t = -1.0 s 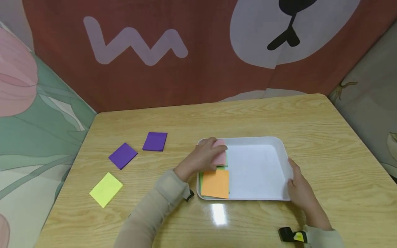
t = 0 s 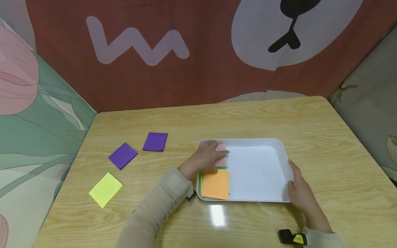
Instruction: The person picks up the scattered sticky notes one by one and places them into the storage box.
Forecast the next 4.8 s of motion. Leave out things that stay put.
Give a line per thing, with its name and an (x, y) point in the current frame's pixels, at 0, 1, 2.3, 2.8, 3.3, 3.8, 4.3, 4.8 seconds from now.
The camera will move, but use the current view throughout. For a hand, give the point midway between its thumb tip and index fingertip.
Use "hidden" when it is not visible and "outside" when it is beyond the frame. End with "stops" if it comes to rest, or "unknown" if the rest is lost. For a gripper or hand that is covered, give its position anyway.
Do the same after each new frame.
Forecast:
left hand: (224, 161) (223, 162) (206, 152) (197, 147) (187, 146) (180, 145) (175, 145) (170, 143)

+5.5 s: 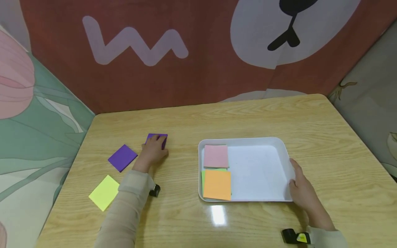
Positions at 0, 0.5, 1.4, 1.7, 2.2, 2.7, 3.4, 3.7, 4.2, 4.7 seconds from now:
purple sticky note pad: (156, 143) (157, 143) (156, 145) (156, 146) (158, 149) (164, 150) (171, 148) (174, 148) (179, 147) (184, 148)
left hand: (167, 143) (166, 140) (167, 141) (166, 143) (167, 146) (173, 146) (179, 148) (182, 148) (187, 148) (191, 149)

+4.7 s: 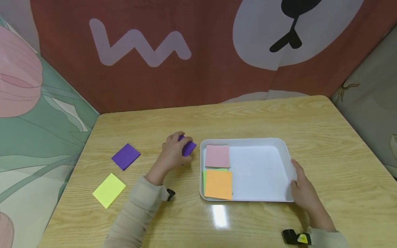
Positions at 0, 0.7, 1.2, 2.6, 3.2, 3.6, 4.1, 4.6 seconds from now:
purple sticky note pad: (185, 147) (194, 146) (198, 147) (209, 151) (211, 152) (213, 153) (216, 154) (219, 156)
left hand: (193, 148) (202, 148) (206, 149) (218, 155) (221, 156) (222, 158) (224, 160) (227, 161)

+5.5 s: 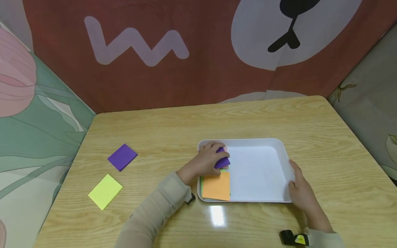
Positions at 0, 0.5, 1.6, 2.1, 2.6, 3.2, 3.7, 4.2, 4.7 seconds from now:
left hand: (226, 164) (226, 165) (220, 162) (212, 158) (195, 152) (181, 152) (174, 153) (166, 155) (159, 156)

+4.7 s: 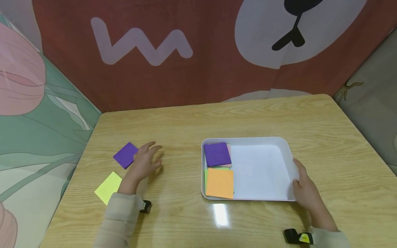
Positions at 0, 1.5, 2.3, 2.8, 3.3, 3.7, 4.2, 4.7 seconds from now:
left hand: (163, 154) (145, 156) (141, 156) (138, 155) (138, 153) (138, 152) (138, 154) (138, 156)

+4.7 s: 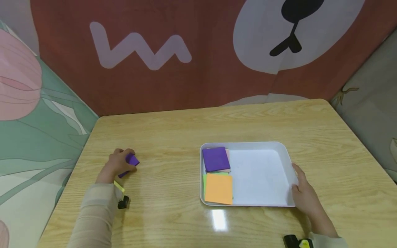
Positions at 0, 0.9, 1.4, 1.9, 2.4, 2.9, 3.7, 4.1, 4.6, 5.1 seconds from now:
purple sticky note pad: (127, 163) (129, 165) (131, 164) (136, 160) (140, 157) (149, 155) (160, 155) (166, 155) (173, 155) (179, 155)
left hand: (136, 161) (138, 163) (141, 161) (145, 160) (149, 160) (158, 159) (170, 160) (176, 160) (183, 160) (189, 160)

